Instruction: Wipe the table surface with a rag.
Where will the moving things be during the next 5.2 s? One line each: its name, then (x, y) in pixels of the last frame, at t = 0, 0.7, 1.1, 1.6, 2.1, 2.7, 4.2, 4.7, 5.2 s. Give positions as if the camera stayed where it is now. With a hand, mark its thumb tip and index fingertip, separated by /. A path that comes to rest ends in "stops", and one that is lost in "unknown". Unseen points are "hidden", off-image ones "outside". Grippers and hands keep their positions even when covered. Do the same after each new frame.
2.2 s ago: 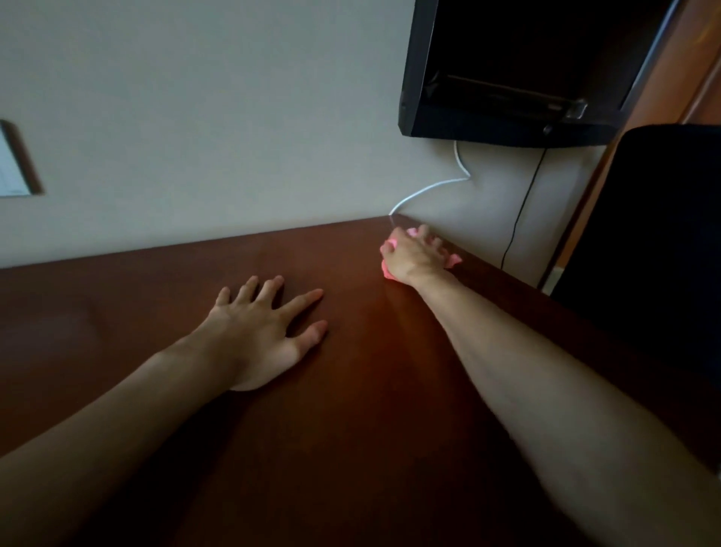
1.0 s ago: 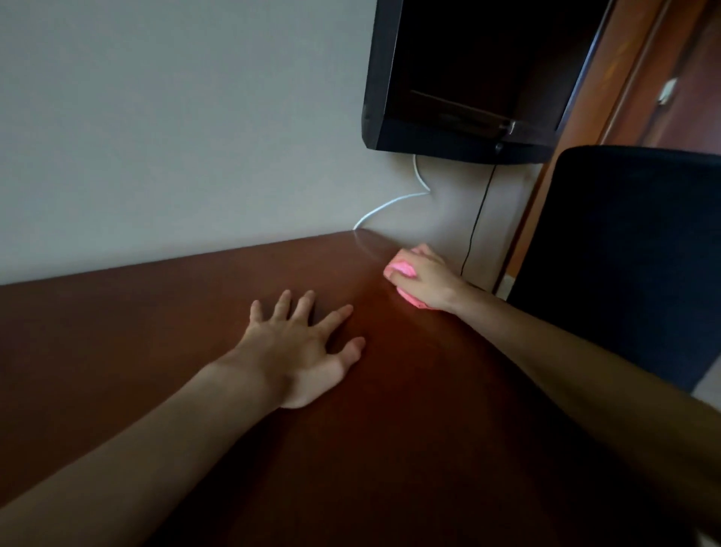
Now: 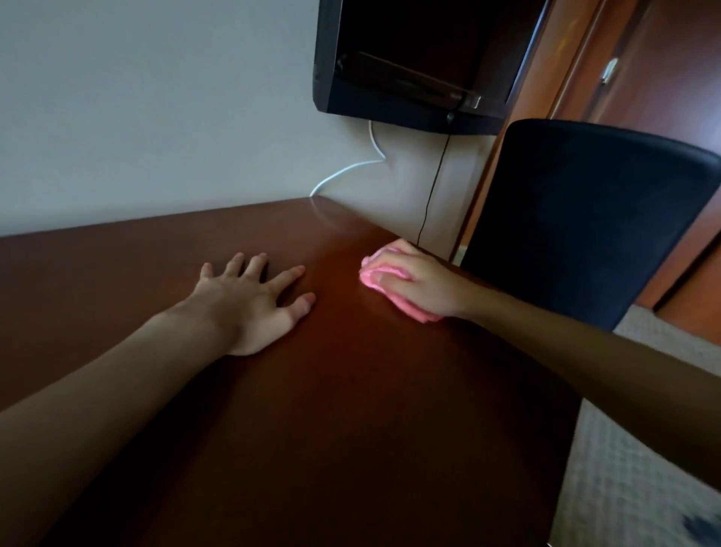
pink rag: (392, 284) (390, 270) (404, 318) (273, 525) (243, 333) (197, 338) (481, 379) (461, 525) outside
left hand: (314, 294)/(304, 260) (315, 293)/(304, 260) (268, 324)/(234, 293) (171, 508)/(149, 402) (157, 429)/(135, 350) (159, 430)/(118, 340) (386, 396)/(371, 335) stops
right hand: (376, 271)/(367, 275) (371, 258)/(367, 262) (387, 299)/(384, 301) (230, 535)/(218, 490) (219, 314)/(226, 314) (160, 340)/(169, 329) (461, 363)/(453, 355) (423, 518)/(411, 492) outside/(393, 512)

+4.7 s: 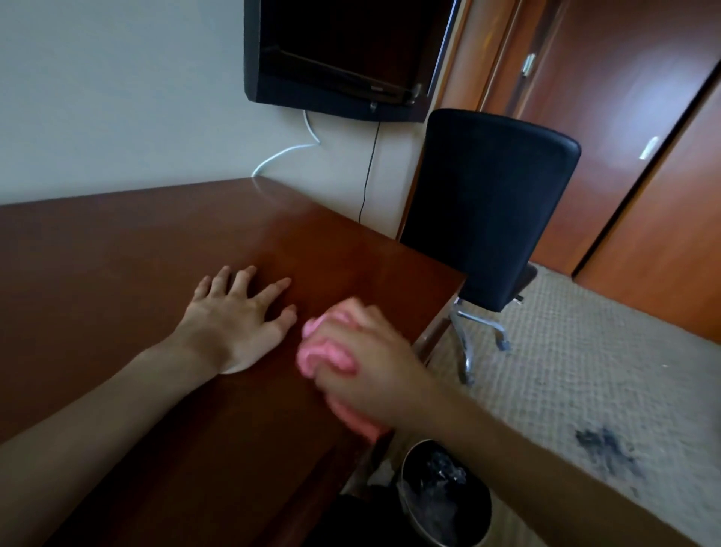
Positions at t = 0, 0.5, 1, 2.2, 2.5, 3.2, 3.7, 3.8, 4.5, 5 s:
pink rag: (336, 367) (329, 376) (351, 280) (329, 237) (264, 299) (143, 351) (51, 354) (8, 299) (165, 219) (262, 240)
left hand: (296, 307)/(290, 273) (294, 308)/(291, 273) (294, 305)/(291, 271) (278, 318)/(291, 280) (233, 336)/(220, 264) (143, 379)/(121, 268) (38, 358)/(32, 297) (11, 299)/outside (170, 228)/(181, 217) (257, 253)/(272, 251)
right hand: (311, 362)/(306, 353) (298, 372)/(291, 359) (331, 281)/(332, 289) (317, 227)/(317, 237) (236, 291)/(231, 291) (107, 317)/(124, 291) (205, 305)/(194, 284) (204, 301)/(190, 279) (186, 301)/(181, 265) (187, 305)/(184, 270)

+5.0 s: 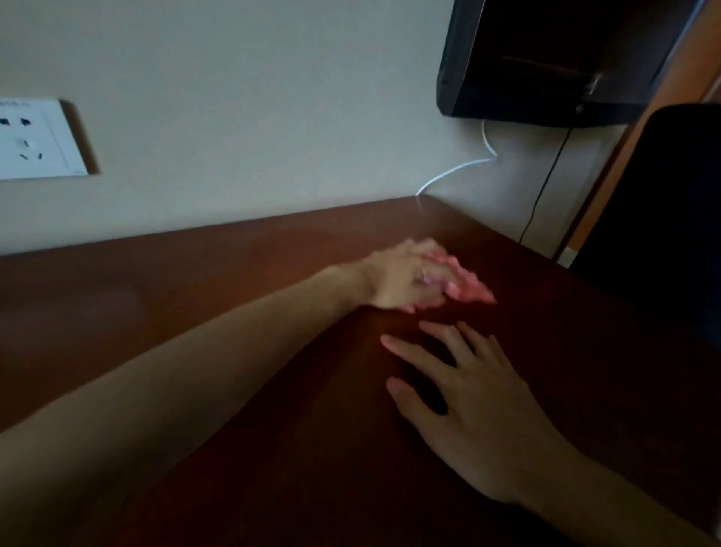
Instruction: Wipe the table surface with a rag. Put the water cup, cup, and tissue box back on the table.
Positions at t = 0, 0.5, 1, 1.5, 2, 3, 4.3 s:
pink rag: (448, 279) (246, 273) outside outside hidden (50, 427) hidden
left hand: (445, 296)/(455, 290) (250, 278)/(266, 260) outside/(337, 502) outside unknown
right hand: (391, 377)/(382, 323) (392, 383)/(384, 331) (350, 411)/(338, 378) outside unknown

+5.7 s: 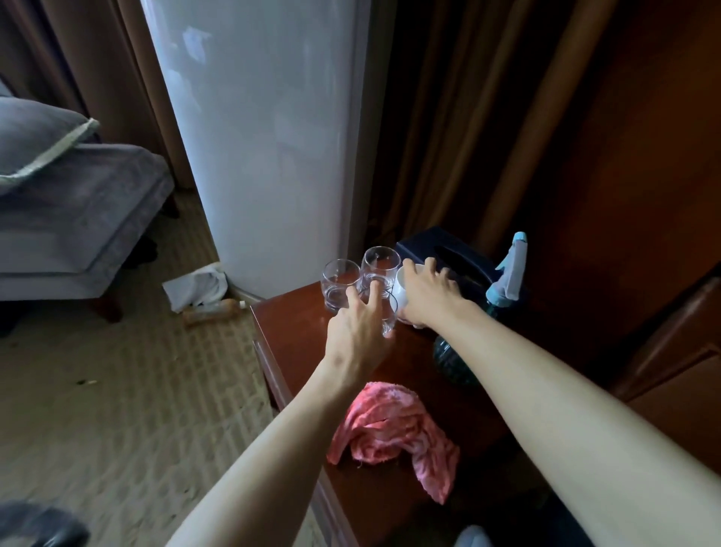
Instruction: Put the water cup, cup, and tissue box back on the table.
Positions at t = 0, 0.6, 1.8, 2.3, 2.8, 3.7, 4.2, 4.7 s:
white ceramic cup: (406, 293) (453, 221) outside outside outside outside outside outside
clear drinking glass: (379, 305) (404, 233) outside outside outside outside outside outside
left hand: (394, 321)/(372, 281) (435, 264)/(409, 199) unknown
right hand: (400, 311)/(411, 260) (448, 240)/(460, 179) unknown

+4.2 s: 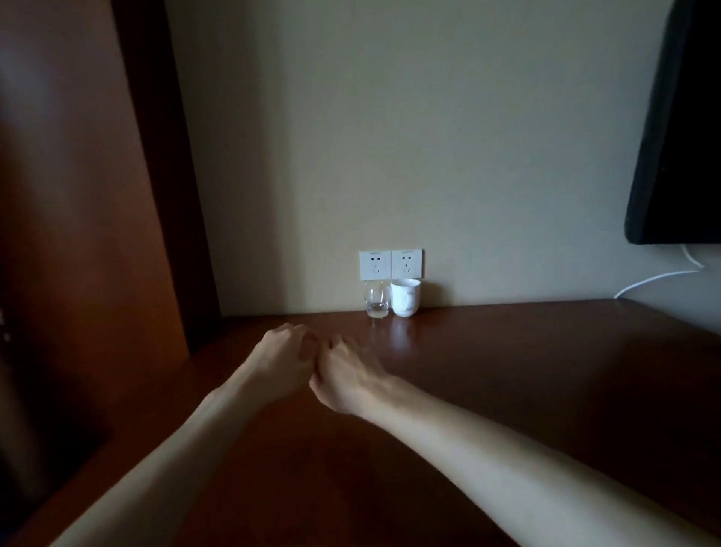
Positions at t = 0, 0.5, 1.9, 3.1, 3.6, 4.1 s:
clear drinking glass: outside outside outside (342, 385) (410, 350) (386, 311)
clear drinking glass: hidden hidden outside (387, 386) (445, 354) (414, 312)
left hand: (312, 354)/(316, 350) outside outside (360, 395)/(350, 345) (430, 350)/(400, 325) (403, 317)/(371, 297)
right hand: (312, 370)/(323, 348) outside outside (369, 390)/(370, 367) (422, 366)/(445, 338) (401, 316)/(421, 301)

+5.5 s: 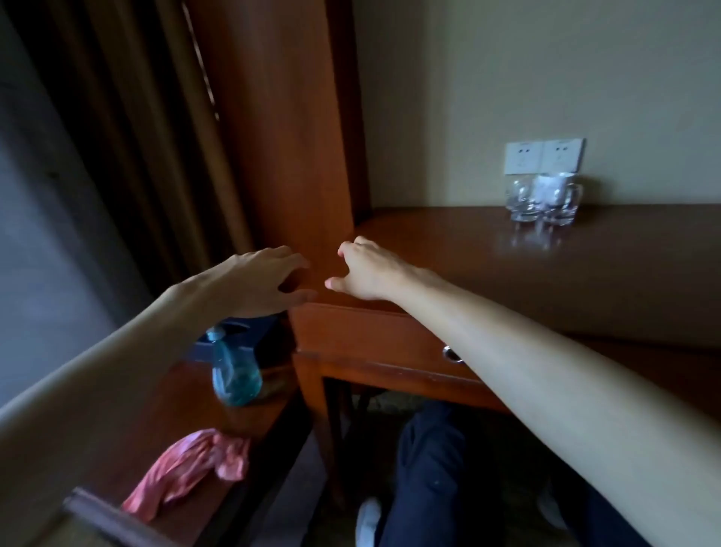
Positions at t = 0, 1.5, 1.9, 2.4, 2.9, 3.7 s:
dark blue tissue box: (239, 336) (229, 309) (263, 226) (419, 207) (461, 236) (462, 210)
left hand: (320, 294)/(314, 260) (214, 317)/(215, 299) (250, 236)/(248, 213) (412, 212)/(410, 188) (454, 236)/(454, 213) (451, 212)/(433, 188)
right hand: (326, 278)/(343, 253) (237, 308)/(238, 295) (280, 224)/(271, 206) (442, 207)/(435, 187) (485, 231)/(480, 211) (488, 202)/(501, 197)

